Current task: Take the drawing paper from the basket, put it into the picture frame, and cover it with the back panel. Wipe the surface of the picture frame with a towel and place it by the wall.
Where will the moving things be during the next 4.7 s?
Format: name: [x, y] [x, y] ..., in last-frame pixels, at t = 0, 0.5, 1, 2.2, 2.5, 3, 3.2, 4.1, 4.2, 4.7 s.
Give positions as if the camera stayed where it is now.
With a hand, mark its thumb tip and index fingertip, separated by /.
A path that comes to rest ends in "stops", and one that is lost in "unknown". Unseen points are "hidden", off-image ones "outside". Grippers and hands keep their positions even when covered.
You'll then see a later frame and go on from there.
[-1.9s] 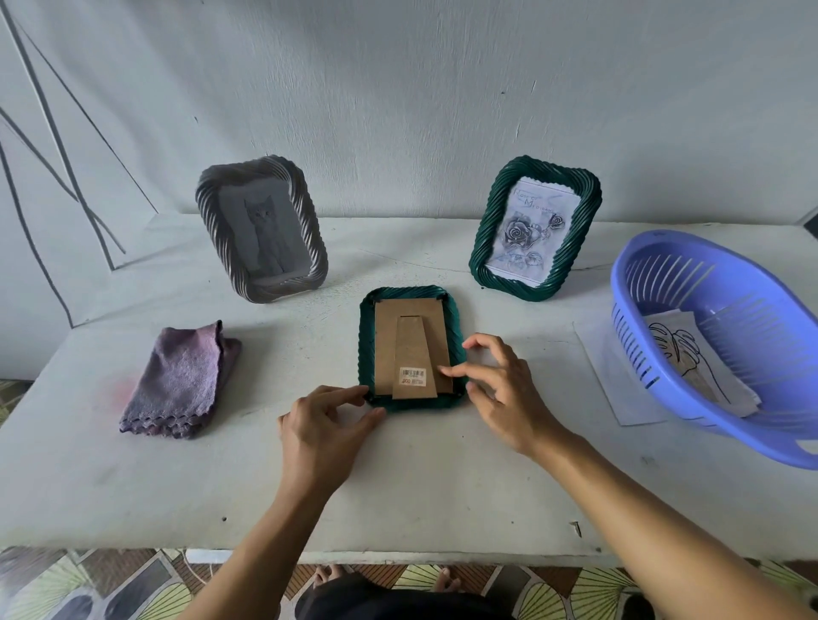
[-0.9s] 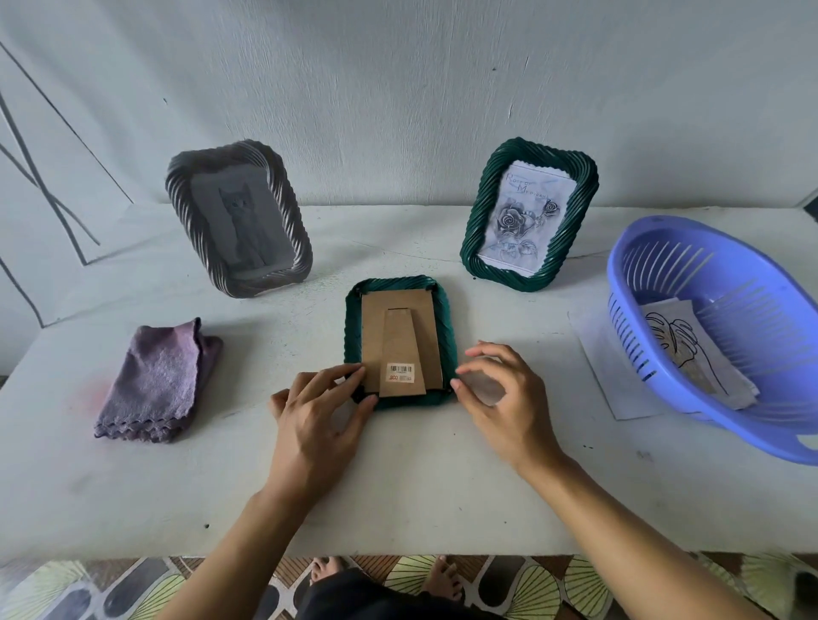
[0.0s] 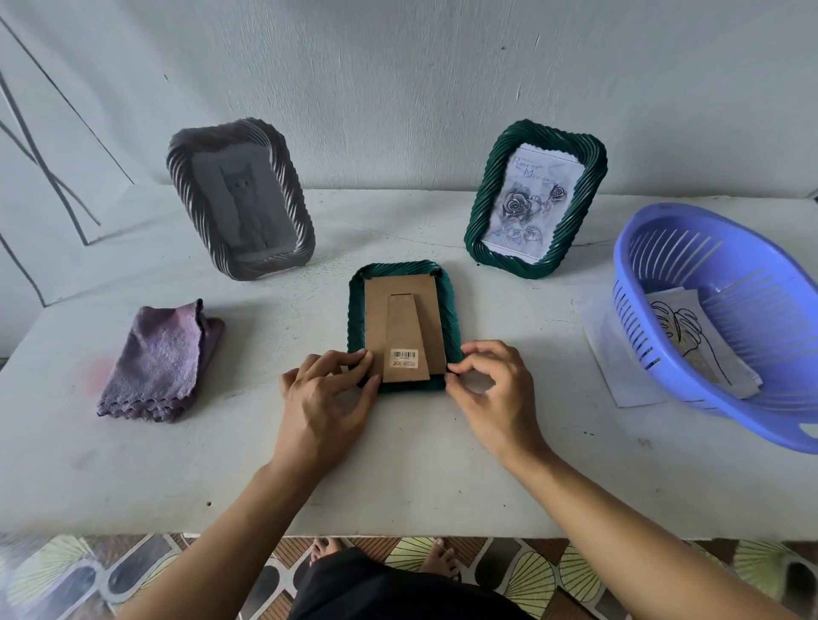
green picture frame: [404, 326] [406, 328] [407, 328] [413, 322] [408, 294] [404, 347] [406, 354] stops
purple towel: [159, 362] [159, 362] [159, 362] [159, 362] [159, 362] [159, 362] [159, 362] [171, 357] [171, 357] [221, 336]
left hand: [374, 378]/[374, 359] [378, 374]/[378, 360] [381, 373]/[379, 358] [432, 336]/[425, 320] [436, 323]/[424, 260] [365, 342]/[360, 317] [350, 362]/[357, 350] [179, 340]/[158, 324] [179, 342]/[160, 322] [196, 316]/[210, 289]
right hand: [449, 378]/[451, 374] [443, 369]/[454, 375] [440, 371]/[451, 373] [456, 320]/[461, 311] [456, 278]/[429, 278] [443, 319]/[443, 298] [432, 331]/[424, 298] [422, 317]/[426, 301] [423, 320]/[427, 302] [421, 314]/[427, 291]

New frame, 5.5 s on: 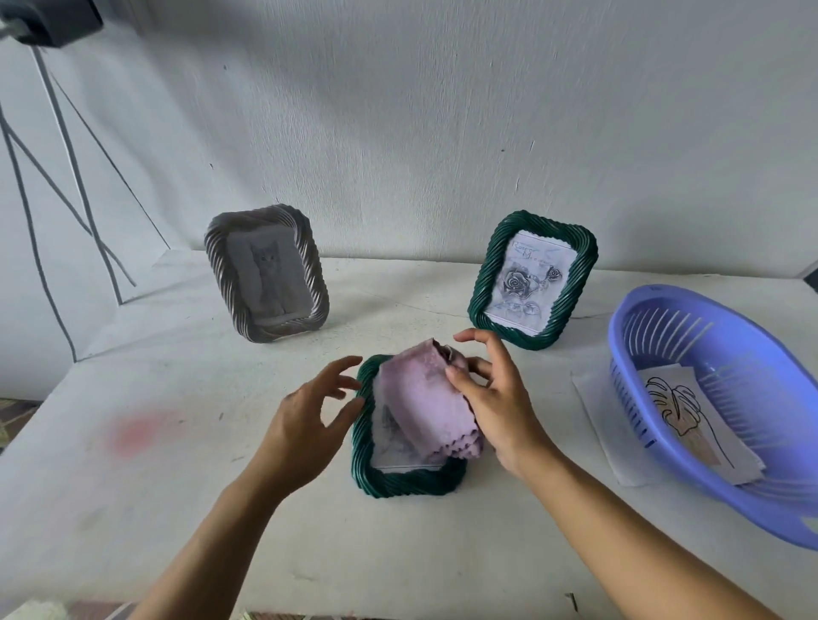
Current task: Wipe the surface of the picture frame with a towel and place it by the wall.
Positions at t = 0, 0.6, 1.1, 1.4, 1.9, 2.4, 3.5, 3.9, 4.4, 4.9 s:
purple towel: [429, 400] [419, 401] [418, 398] [411, 382] [384, 414] [431, 394] [427, 376] [423, 372] [424, 376] [434, 423]
left hand: [365, 401]/[365, 362] [359, 439]/[362, 391] stops
right hand: [447, 370]/[454, 342] [410, 421]/[401, 386] [420, 405]/[419, 387] [417, 387]/[411, 374] [393, 432]/[378, 427] [441, 412]/[427, 403] [433, 397]/[420, 376] [433, 390]/[418, 378] [436, 398]/[417, 381] [448, 445]/[425, 425]

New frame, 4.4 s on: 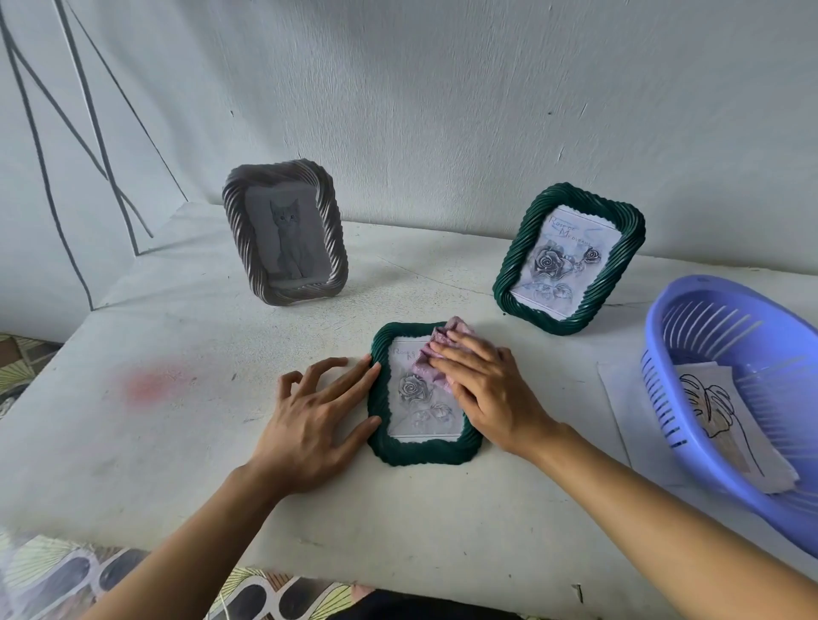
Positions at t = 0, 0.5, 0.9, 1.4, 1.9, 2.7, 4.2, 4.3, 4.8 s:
purple towel: [444, 354] [449, 403] [439, 355] [439, 416] [456, 337] [462, 367] [307, 366] [272, 362] [205, 373]
left hand: [375, 414]/[376, 361] [374, 414]/[377, 362] [376, 415]/[377, 361] [375, 416]/[376, 364] [376, 415]/[377, 364] [376, 416]/[377, 362] [285, 349]/[302, 335] [247, 338]/[268, 334] [187, 351]/[167, 318]
right hand: [453, 377]/[434, 358] [462, 427]/[440, 404] [442, 374]/[428, 348] [460, 425]/[426, 429] [474, 352]/[446, 355] [474, 379]/[453, 386] [429, 352]/[423, 339] [441, 349]/[438, 327] [429, 356]/[440, 334]

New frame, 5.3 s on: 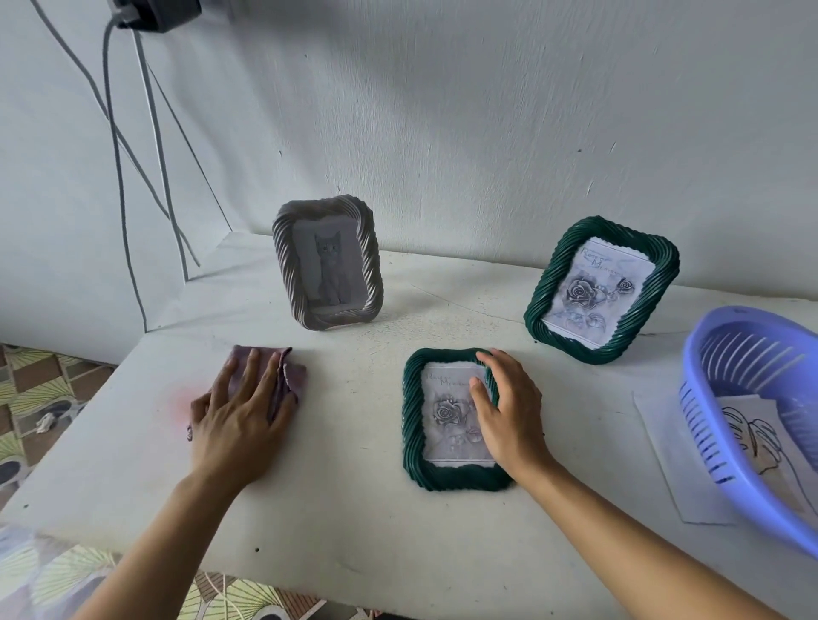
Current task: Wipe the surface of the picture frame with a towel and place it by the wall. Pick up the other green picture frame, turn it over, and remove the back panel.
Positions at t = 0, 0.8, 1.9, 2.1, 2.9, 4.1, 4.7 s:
green picture frame: [456, 417] [462, 419] [469, 356] [462, 329] [463, 269] stops
left hand: [291, 389]/[277, 350] [423, 387]/[415, 370] [428, 335]/[423, 291] [423, 310]/[416, 281] [432, 259]/[434, 243] [471, 318]/[485, 314] [573, 268]/[565, 237]
right hand: [474, 376]/[477, 360] [496, 381]/[506, 375] [521, 329]/[534, 292] [509, 305]/[518, 283] [498, 261]/[497, 243] [578, 332]/[577, 317] [665, 273]/[681, 260]

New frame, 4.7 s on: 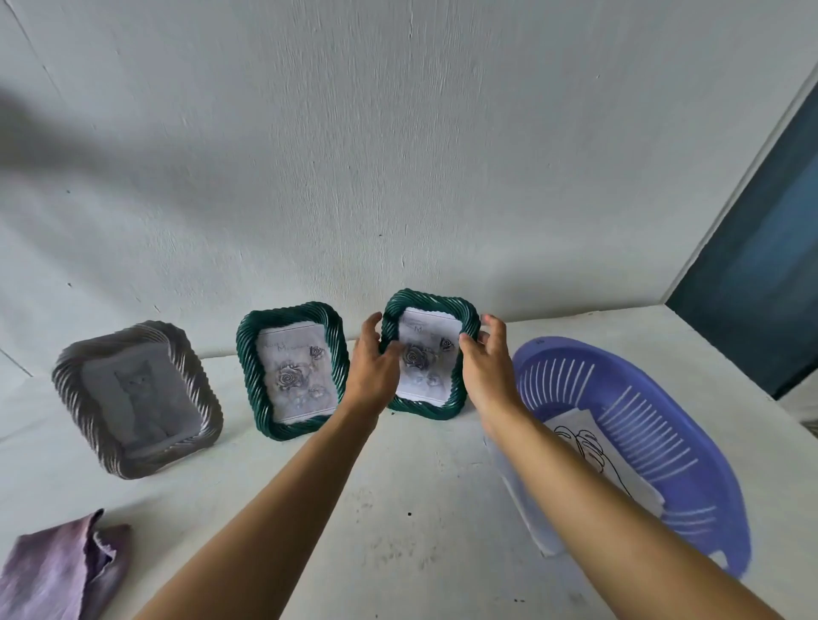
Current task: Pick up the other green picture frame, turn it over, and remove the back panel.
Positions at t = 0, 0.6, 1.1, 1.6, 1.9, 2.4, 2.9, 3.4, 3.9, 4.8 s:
green picture frame: [428, 354] [420, 368] [354, 516] [366, 522] [374, 502] [308, 527] [310, 546] [313, 552] stops
brown cardboard back panel: hidden hidden hidden hidden hidden [317, 526] [310, 545] [316, 550] stops
left hand: [395, 341]/[385, 313] [372, 359]/[372, 320] [288, 507]/[284, 456] [324, 517]/[323, 483] [332, 496]/[337, 466] [241, 492]/[266, 459] [243, 557]/[255, 520] [269, 525]/[263, 495] [278, 525]/[260, 503] [277, 521]/[267, 478]
right hand: [466, 330]/[479, 314] [463, 340]/[457, 323] [386, 446]/[373, 419] [370, 454]/[368, 438] [363, 428]/[364, 417] [310, 458]/[291, 471] [315, 534]/[314, 498] [340, 502]/[350, 475] [340, 500]/[346, 473] [341, 499]/[343, 461]

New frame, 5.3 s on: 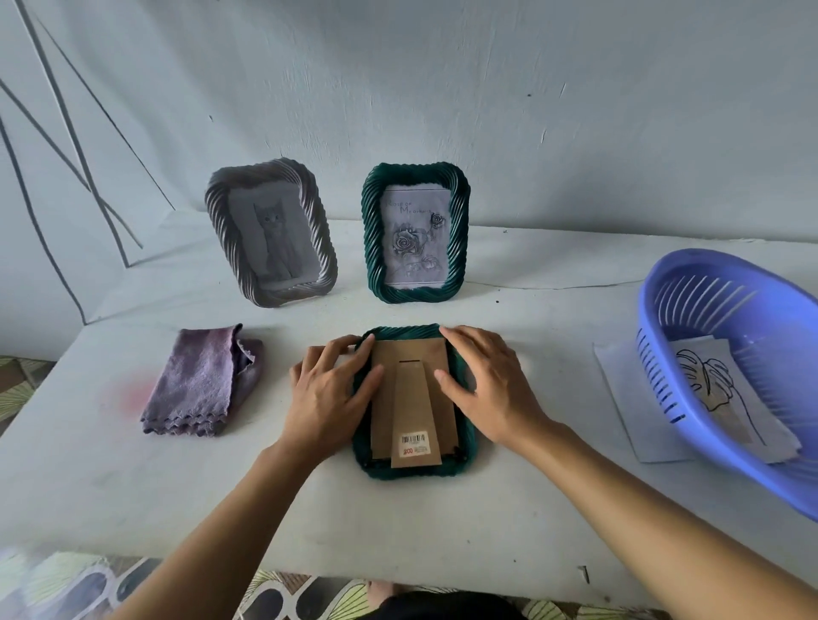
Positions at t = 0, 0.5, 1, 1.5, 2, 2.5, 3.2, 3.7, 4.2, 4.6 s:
brown cardboard back panel: [413, 399] [412, 399] [412, 399] [412, 399] [412, 399] [414, 399] [402, 383] [287, 370] [325, 398] [321, 400]
left hand: [379, 368]/[372, 335] [373, 445]/[369, 393] [368, 446]/[366, 395] [360, 445]/[365, 395] [376, 397]/[375, 375] [437, 400]/[415, 374] [407, 373]/[415, 349] [292, 359]/[301, 343] [339, 396]/[339, 381] [357, 370]/[359, 356]
right hand: [439, 371]/[443, 333] [447, 442]/[441, 404] [460, 434]/[446, 409] [473, 433]/[448, 408] [464, 396]/[457, 375] [463, 383]/[451, 355] [463, 384]/[449, 357] [462, 384]/[446, 363] [473, 384]/[456, 365] [471, 384]/[456, 361]

